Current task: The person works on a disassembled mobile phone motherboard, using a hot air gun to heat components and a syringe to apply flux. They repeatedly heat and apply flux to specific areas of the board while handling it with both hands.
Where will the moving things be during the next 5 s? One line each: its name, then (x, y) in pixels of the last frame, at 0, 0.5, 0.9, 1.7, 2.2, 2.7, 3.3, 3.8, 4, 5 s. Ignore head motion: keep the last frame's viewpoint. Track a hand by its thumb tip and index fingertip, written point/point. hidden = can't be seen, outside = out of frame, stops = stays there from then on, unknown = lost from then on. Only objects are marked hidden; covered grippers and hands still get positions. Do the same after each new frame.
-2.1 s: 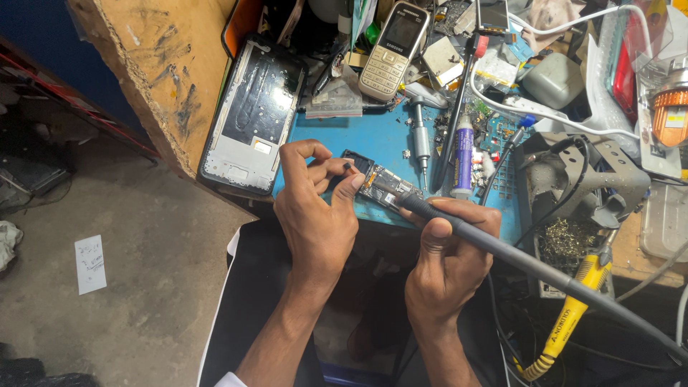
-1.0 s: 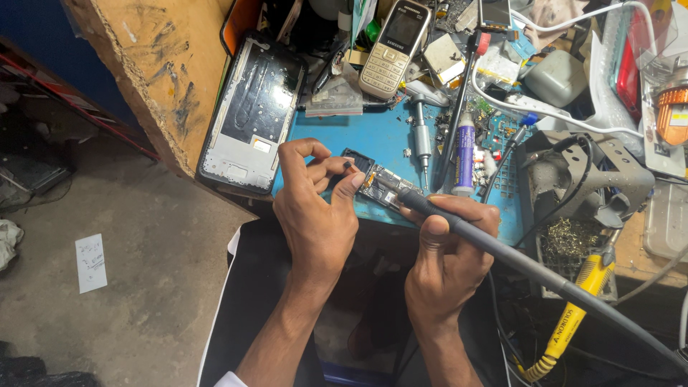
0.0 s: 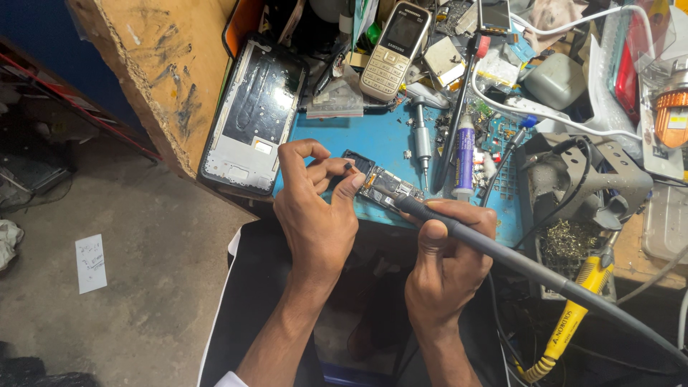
left hand: (364, 169)/(326, 154) (365, 168)/(325, 153) (363, 168)/(325, 154) (362, 166)/(323, 150) (359, 164)/(322, 151) (360, 162)/(322, 150) (370, 180)/(333, 148) (370, 182)/(342, 140) (367, 186)/(364, 167) (368, 178)/(365, 174)
right hand: (427, 222)/(433, 209) (431, 224)/(438, 207) (432, 223)/(436, 208) (431, 225)/(436, 209) (436, 230)/(445, 208) (434, 230)/(445, 206) (438, 231)/(445, 206) (442, 231)/(449, 206) (444, 231)/(450, 206) (437, 228)/(443, 208)

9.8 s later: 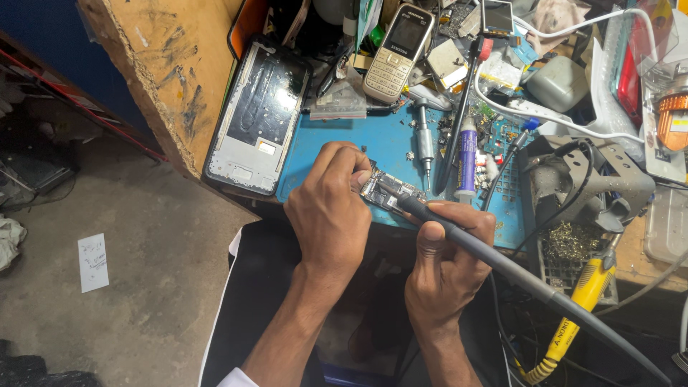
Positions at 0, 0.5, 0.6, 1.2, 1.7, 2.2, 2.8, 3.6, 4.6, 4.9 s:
grey-handled soldering iron: (487, 254) (490, 254) (494, 253) (496, 261) (558, 287) outside outside (645, 270) stops
small orange flex cable: (367, 161) (365, 159) (364, 159) (335, 154) (340, 158) (347, 162) (348, 162) (353, 163) (395, 178) (380, 183)
left hand: (360, 168)/(360, 173) (362, 171)/(358, 165) (366, 172)/(357, 168) (344, 166)/(335, 166) (351, 173)/(339, 170) (358, 178)/(347, 176) (359, 179)/(349, 177) (362, 180)/(354, 178) (366, 197)/(369, 179) (376, 192)/(372, 183)
right hand: (426, 225)/(436, 211) (433, 227)/(441, 208) (438, 228)/(445, 208) (440, 227)/(452, 209) (523, 266)/(556, 261) outside (632, 251)/(671, 259) (558, 331)/(563, 335) (404, 178)/(405, 173) (389, 186)/(395, 177)

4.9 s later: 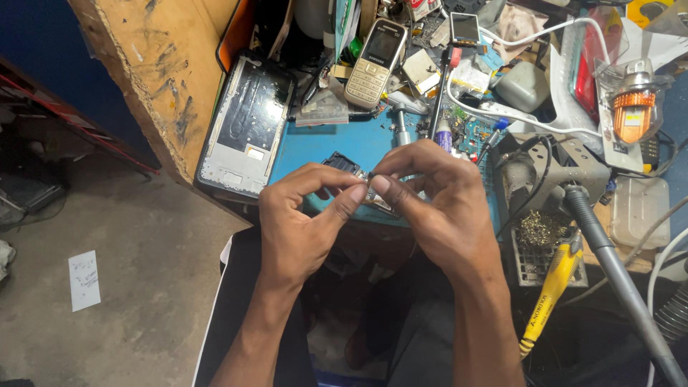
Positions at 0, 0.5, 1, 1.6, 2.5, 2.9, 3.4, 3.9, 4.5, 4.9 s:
phone motherboard with black speaker housing: (357, 180) (357, 180) (357, 180) (357, 180) (357, 180) (358, 187) (358, 187) (360, 180) (354, 183) (349, 162)
small orange flex cable: (367, 180) (353, 180) (353, 181) (355, 181) (323, 166) (314, 170) (321, 176) (320, 176) (319, 178) (314, 179)
left hand: (363, 188)/(359, 180) (350, 179)/(347, 176) (341, 177)/(340, 168) (338, 179)/(345, 174) (323, 173)/(321, 168) (314, 173)/(313, 173) (322, 178)/(320, 180) (320, 177)/(318, 178) (316, 175)/(318, 178) (307, 174)/(310, 178)
right hand: (375, 182)/(380, 173) (384, 179)/(388, 176) (384, 177)/(393, 171) (375, 179)/(388, 169) (397, 197)/(405, 180) (374, 219)/(384, 185) (374, 211)/(388, 184) (371, 206)/(389, 183) (361, 175)/(377, 153) (337, 170)/(357, 131)

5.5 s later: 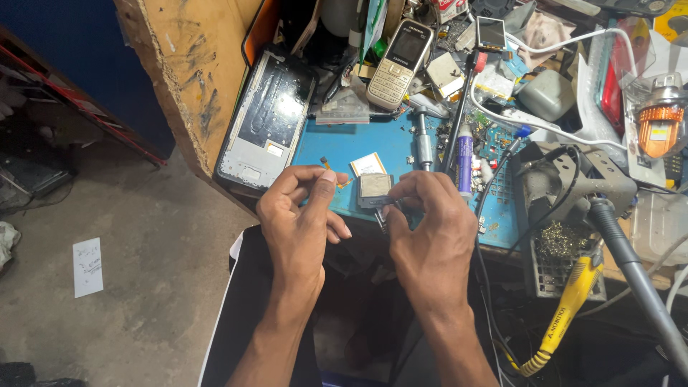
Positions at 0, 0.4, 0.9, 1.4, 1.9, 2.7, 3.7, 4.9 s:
small orange flex cable: (334, 177) (340, 178) (336, 177) (343, 179) (344, 179) (352, 181) stops
left hand: (330, 174)/(331, 177) (339, 179)/(340, 186) (336, 180)/(338, 185) (343, 181)/(341, 190) (346, 181)/(343, 192) (355, 182)/(349, 191) stops
right hand: (387, 209)/(397, 191) (386, 205)/(399, 179) (390, 161)/(391, 144) (395, 227)/(413, 197) (383, 229)/(401, 198) (395, 182)/(394, 173) (396, 184)/(403, 179) (399, 220)/(397, 189)

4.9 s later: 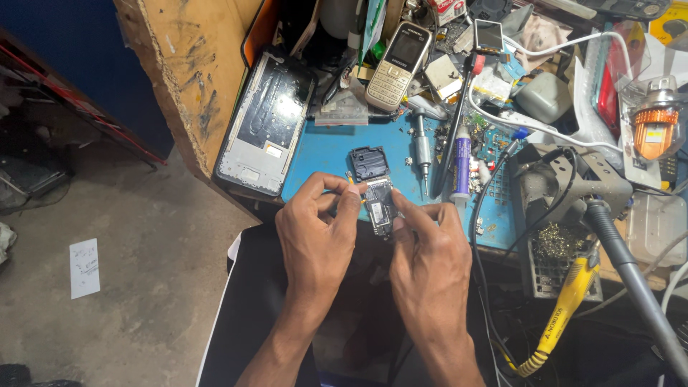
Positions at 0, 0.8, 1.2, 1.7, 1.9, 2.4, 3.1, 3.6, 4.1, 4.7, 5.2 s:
small orange flex cable: (351, 183) (353, 186) (357, 188) (359, 196) (358, 196) (361, 196) (363, 194) (382, 204) (359, 194) stops
purple flux syringe: (461, 167) (461, 167) (461, 167) (461, 167) (461, 167) (461, 167) (461, 167) (461, 167) (461, 167) (462, 159) (442, 187)
left hand: (356, 186)/(351, 192) (352, 184)/(351, 194) (356, 185)/(357, 191) (355, 187)/(355, 192) (354, 186)/(355, 190) (358, 181)/(356, 184) (358, 184)/(359, 188) (377, 196)/(375, 196) (352, 184)/(352, 185) stops
right hand: (399, 221)/(397, 190) (395, 231)/(405, 224) (390, 230)/(405, 223) (411, 237)/(430, 214) (390, 231)/(401, 201) (385, 220)/(386, 190) (406, 226)/(414, 202) (392, 211)/(392, 209) (461, 209)/(471, 189) (438, 227)/(449, 176) (423, 265)/(452, 220)

